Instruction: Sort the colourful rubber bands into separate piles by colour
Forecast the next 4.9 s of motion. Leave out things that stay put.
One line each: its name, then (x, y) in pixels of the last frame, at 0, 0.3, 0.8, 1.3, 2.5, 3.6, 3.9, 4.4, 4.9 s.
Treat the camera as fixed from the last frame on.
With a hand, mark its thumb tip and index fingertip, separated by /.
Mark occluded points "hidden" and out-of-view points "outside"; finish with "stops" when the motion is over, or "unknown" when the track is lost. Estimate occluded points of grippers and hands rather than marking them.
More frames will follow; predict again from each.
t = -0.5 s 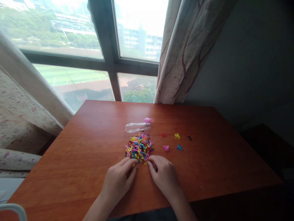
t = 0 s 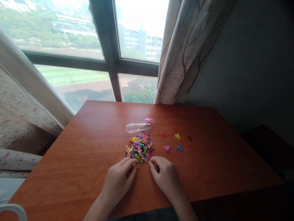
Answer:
yellow rubber band: (147, 161) (147, 162) (179, 140) (178, 140) hidden hidden hidden hidden hidden
pink rubber band: hidden hidden hidden hidden (148, 156) (167, 147) (164, 146) stops
left hand: (135, 166)/(138, 165) (135, 165)/(138, 164) (134, 166)/(139, 166) (135, 167)/(139, 166) (146, 160)/(146, 161) (164, 146)/(165, 148) (153, 150)/(154, 152) (130, 171)/(132, 169) (133, 170)/(136, 168)
right hand: (153, 164)/(151, 166) (153, 164)/(151, 168) (181, 142)/(180, 143) (181, 142)/(180, 143) (158, 160)/(156, 164) (160, 162)/(158, 166) (159, 161)/(156, 164) (155, 164)/(152, 166) (148, 169)/(143, 165)

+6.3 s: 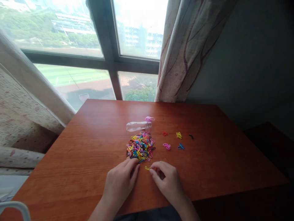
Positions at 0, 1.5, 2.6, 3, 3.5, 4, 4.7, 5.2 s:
blue rubber band: hidden hidden (144, 167) (144, 170) (145, 169) (153, 162) (180, 146) hidden
left hand: (136, 165)/(138, 164) (136, 166)/(139, 163) (139, 169)/(140, 169) stops
right hand: (153, 169)/(151, 171) (157, 164)/(155, 167) (154, 167)/(151, 169) (151, 172)/(147, 174) (151, 171)/(148, 172) (160, 164)/(157, 166) (183, 149)/(182, 149) (156, 163)/(153, 166)

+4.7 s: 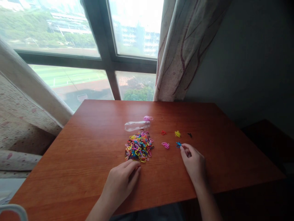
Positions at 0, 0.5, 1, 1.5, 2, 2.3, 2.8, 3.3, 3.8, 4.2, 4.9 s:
yellow rubber band: (143, 160) (143, 160) (143, 161) (143, 163) (154, 156) (165, 149) (179, 134) hidden hidden hidden hidden
yellow rubber band: hidden hidden hidden hidden (143, 162) (142, 163) (142, 163) (141, 162) (173, 142) (180, 133) hidden
left hand: (138, 169)/(140, 170) (138, 169)/(141, 169) (137, 167)/(139, 166) (137, 166)/(140, 163) (138, 165)/(139, 166) (137, 166)/(138, 168) (136, 167)/(137, 168) (136, 166)/(138, 167) (169, 143)/(167, 142) (179, 132)/(177, 126) (136, 158)/(139, 157)
right hand: (182, 147)/(181, 147) (155, 162)/(152, 165) (147, 163)/(146, 164) (148, 165)/(145, 166) (159, 159)/(157, 159) (169, 152)/(168, 152) (181, 134)/(181, 135) (170, 151)/(168, 151) (162, 162)/(159, 164) (162, 162)/(158, 161) (160, 162)/(156, 163)

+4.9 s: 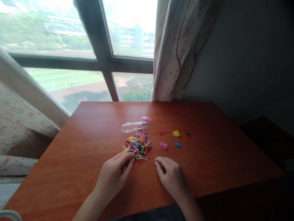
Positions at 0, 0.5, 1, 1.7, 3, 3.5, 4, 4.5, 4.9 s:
red rubber band: (138, 164) (137, 164) (139, 166) (160, 133) hidden hidden hidden hidden hidden
pink rubber band: hidden hidden hidden hidden (145, 158) (145, 159) (147, 158) (161, 149) (165, 147)
left hand: (133, 160)/(136, 158) (134, 169)/(135, 168) (133, 169)/(136, 169) (157, 135)/(156, 135) (133, 169)/(136, 170) stops
right hand: (158, 163)/(154, 165) (153, 162)/(150, 164) (153, 162)/(149, 163) (154, 162)/(150, 164) (151, 158)/(149, 159) (152, 160)/(148, 161) (152, 160)/(148, 160) (164, 152)/(162, 151) (167, 149)/(166, 148)

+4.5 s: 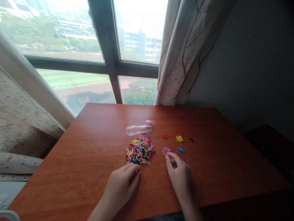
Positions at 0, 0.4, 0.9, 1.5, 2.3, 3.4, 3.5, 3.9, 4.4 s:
yellow rubber band: hidden hidden (135, 166) (137, 167) (147, 170) (180, 139) (180, 139) hidden hidden
left hand: (137, 172)/(140, 173) (137, 172)/(140, 173) (131, 168)/(133, 166) (133, 169)/(136, 169) (143, 172)/(147, 173) (143, 175)/(147, 177) (143, 175)/(147, 177) (141, 170)/(146, 168) (144, 165)/(145, 163)
right hand: (168, 157)/(165, 156) (171, 153)/(170, 153) (163, 161)/(159, 161) (164, 160)/(160, 161) (152, 173)/(148, 173) (183, 139)/(183, 139) (183, 140)/(183, 140) (168, 160)/(164, 160) (165, 163)/(161, 164)

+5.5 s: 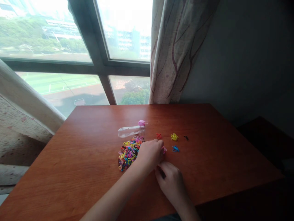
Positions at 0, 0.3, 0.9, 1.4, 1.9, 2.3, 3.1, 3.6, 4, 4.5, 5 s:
red rubber band: hidden hidden (145, 162) (145, 163) (146, 163) (159, 140) (158, 138) hidden hidden hidden hidden
left hand: (162, 149)/(160, 150) (156, 151)/(156, 152) (130, 176)/(135, 175) (132, 175)/(136, 176) (132, 175)/(135, 177) (132, 176)/(135, 177) (131, 176)/(135, 177) (125, 170)/(128, 163) (129, 173)/(134, 166) (127, 171)/(132, 166) (127, 173)/(132, 168)
right hand: (159, 168)/(156, 172) (159, 167)/(154, 170) (155, 167)/(152, 168) (148, 166)/(147, 166) (151, 165)/(148, 168) (162, 144)/(160, 146) (150, 160)/(146, 159) (144, 164)/(140, 163) (144, 164)/(141, 164) (144, 164)/(142, 166) (146, 166)/(144, 168)

